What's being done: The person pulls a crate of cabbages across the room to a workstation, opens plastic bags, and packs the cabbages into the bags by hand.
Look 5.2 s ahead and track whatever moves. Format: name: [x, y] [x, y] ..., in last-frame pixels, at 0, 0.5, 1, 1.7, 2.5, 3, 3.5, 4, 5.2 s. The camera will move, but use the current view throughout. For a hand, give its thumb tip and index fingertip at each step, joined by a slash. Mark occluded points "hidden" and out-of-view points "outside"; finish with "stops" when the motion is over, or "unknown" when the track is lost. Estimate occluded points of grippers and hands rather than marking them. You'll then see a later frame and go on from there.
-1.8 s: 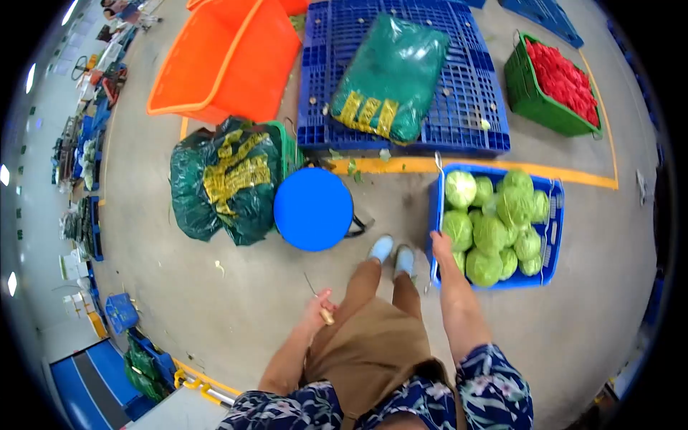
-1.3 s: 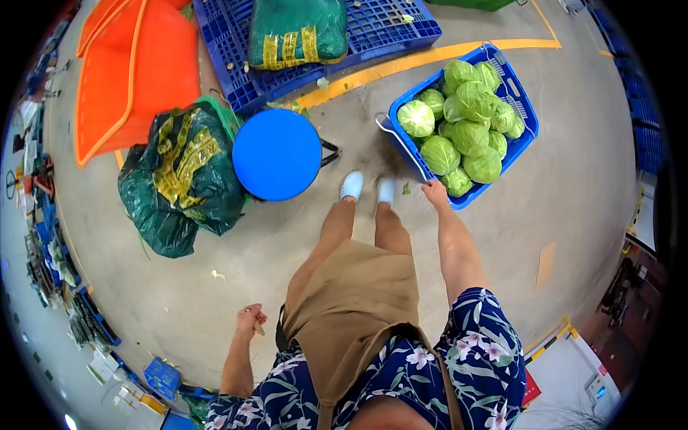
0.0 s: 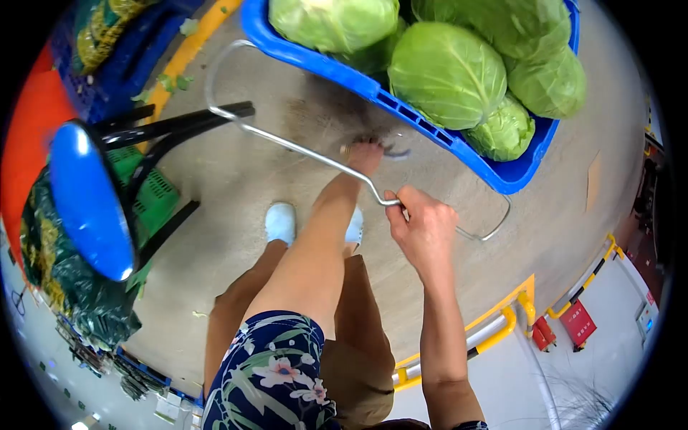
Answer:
blue crate of cabbages: [430, 70] outside [452, 1] [309, 310] [241, 368] [230, 377] [198, 373] [175, 380] [138, 370]
curved knife with wooden handle: [376, 150] [81, 382] [133, 402] outside [195, 428] [172, 417] [138, 402] [119, 389] [112, 383]
left hand: [380, 152]/[378, 149] [84, 380]/[73, 375] [141, 410]/[139, 405] outside [199, 429]/[198, 425] [177, 419]/[176, 415] [143, 405]/[141, 402] [122, 391]/[121, 388] [115, 386]/[114, 384]
right hand: [396, 199]/[407, 206] [413, 195]/[432, 192] [376, 235]/[390, 221] [305, 346]/[314, 341] [243, 366]/[248, 364] [233, 376]/[237, 374] [191, 363]/[196, 362] [178, 377]/[181, 376] [141, 365]/[143, 364]

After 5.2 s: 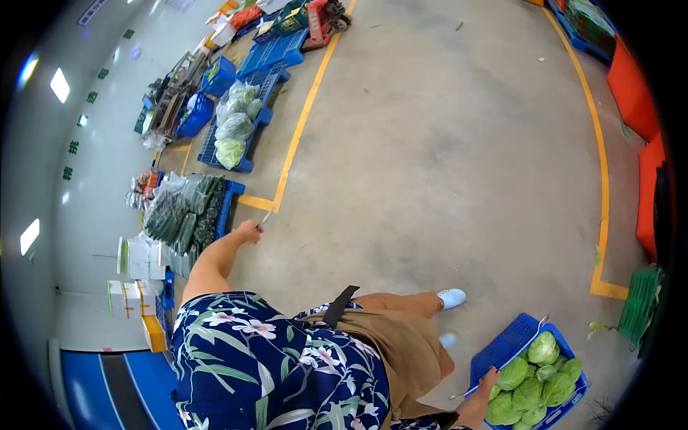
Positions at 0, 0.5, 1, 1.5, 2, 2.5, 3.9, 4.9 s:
blue crate of cabbages: [531, 376] [473, 362] [397, 314] [339, 292] [288, 245] [253, 224] [220, 197] [213, 189]
curved knife with wooden handle: [259, 225] [209, 254] [191, 214] [182, 212] [173, 190] [170, 185] [171, 149] [181, 143]
left hand: [257, 237]/[261, 233] [217, 256]/[220, 255] [192, 222]/[194, 222] [183, 217]/[186, 215] [177, 188]/[179, 188] [174, 184]/[177, 184] [173, 150]/[177, 150] [181, 144]/[184, 145]
right hand: [493, 366]/[492, 366] [421, 355]/[421, 356] [368, 299]/[368, 301] [306, 290]/[308, 293] [277, 239]/[279, 241] [244, 223]/[244, 225] [209, 179]/[211, 183] [207, 181]/[209, 182]

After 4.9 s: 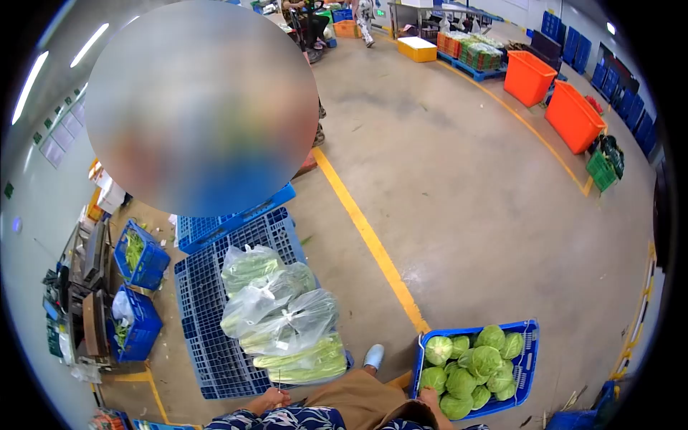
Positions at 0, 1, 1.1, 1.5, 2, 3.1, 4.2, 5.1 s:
blue crate of cabbages: [476, 369] [515, 355] [515, 355] [515, 355] [515, 355] [515, 355] hidden hidden
curved knife with wooden handle: [279, 396] [293, 352] [295, 347] [301, 326] [262, 264] hidden hidden hidden
left hand: [290, 397]/[290, 395] [305, 317]/[304, 317] [302, 307]/[301, 307] [299, 311]/[298, 315] [253, 254]/[256, 261] [219, 227]/[226, 233] [123, 304]/[124, 305] [139, 371]/[142, 371]
right hand: [420, 390]/[420, 390] [458, 292]/[454, 298] [455, 260]/[450, 266] [362, 182]/[362, 186] [343, 171]/[345, 174] [166, 181]/[168, 182] [136, 213]/[138, 215] [103, 317]/[105, 317]

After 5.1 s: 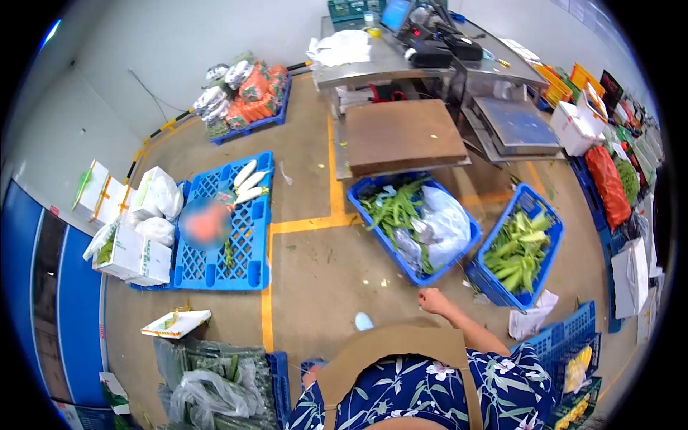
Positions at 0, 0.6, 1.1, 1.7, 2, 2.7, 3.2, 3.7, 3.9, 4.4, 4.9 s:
curved knife with wooden handle: hidden [288, 222] [274, 142] [338, 83] [357, 76] [375, 76] [374, 76] [374, 78] [376, 82] [373, 64] [370, 66]
left hand: [318, 366]/[319, 366] [281, 198]/[283, 197] [258, 155]/[266, 158] [261, 92]/[261, 96] [289, 81]/[290, 84] [326, 54]/[328, 54] [337, 47]/[338, 47] [342, 52]/[344, 48] [341, 53]/[344, 49] [337, 41]/[339, 40] [337, 41]/[343, 40]
right hand: [421, 300]/[421, 300] [281, 220]/[284, 214] [269, 130]/[272, 134] [314, 71]/[320, 77] [334, 61]/[339, 66] [366, 61]/[366, 60] [368, 61]/[369, 60] [368, 61]/[368, 60] [367, 60]/[367, 60] [352, 42]/[361, 39] [347, 31]/[345, 34]

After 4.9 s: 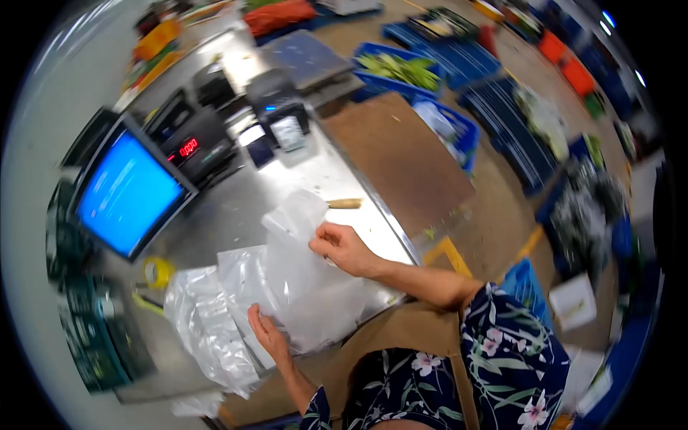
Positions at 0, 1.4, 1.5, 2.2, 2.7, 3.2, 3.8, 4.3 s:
clear plastic bag: [306, 274] [544, 242] [546, 247] [562, 187] [586, 186] [584, 184] [598, 194] [600, 181]
left hand: [270, 317]/[260, 305] [539, 234]/[532, 227] [550, 234]/[544, 226] [568, 155]/[564, 157] [591, 186]/[593, 182] [578, 173]/[570, 175] [599, 177]/[598, 180] [600, 169]/[592, 160]
right hand: [312, 244]/[319, 250] [576, 257]/[578, 258] [573, 250]/[572, 251] [566, 228]/[569, 230] [596, 197]/[598, 194] [603, 188]/[604, 185] [610, 210]/[610, 209] [604, 175]/[603, 174]

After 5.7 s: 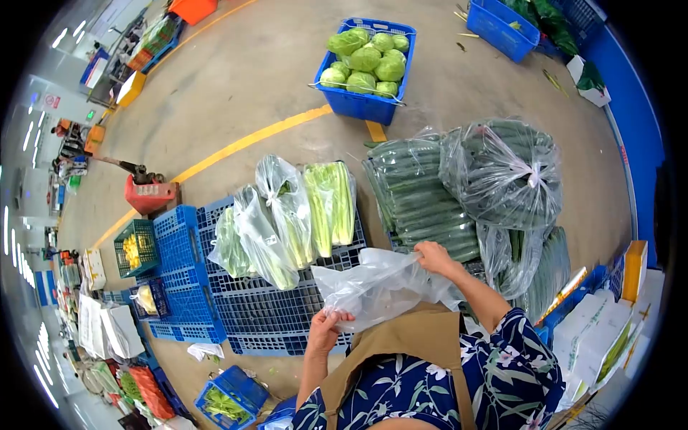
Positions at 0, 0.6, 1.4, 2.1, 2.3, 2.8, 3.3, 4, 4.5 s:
clear plastic bag: [378, 288] [359, 262] [319, 122] [328, 114] [332, 108] [333, 78] [330, 99] [325, 103] [331, 102]
green cabbage: [353, 41] [353, 41] [353, 41] [349, 38] [353, 35] [344, 101] [331, 107] [329, 112] [335, 101]
green cabbage: [364, 59] [364, 59] [364, 59] [364, 59] [364, 59] [364, 59] [361, 58] [362, 83] [323, 113]
left hand: [335, 311]/[340, 314] [295, 287]/[303, 291] [283, 138]/[287, 140] [295, 122]/[301, 125] [296, 114]/[304, 117] [321, 83]/[331, 86] [315, 104]/[319, 108] [308, 111]/[317, 111] [302, 102]/[314, 112]
right hand: [420, 254]/[418, 247] [406, 214]/[400, 197] [343, 36]/[366, 27] [354, 28]/[360, 32] [366, 27]/[360, 30] [354, 81]/[346, 89] [352, 57]/[361, 37] [372, 61]/[365, 68] [337, 105]/[335, 110]

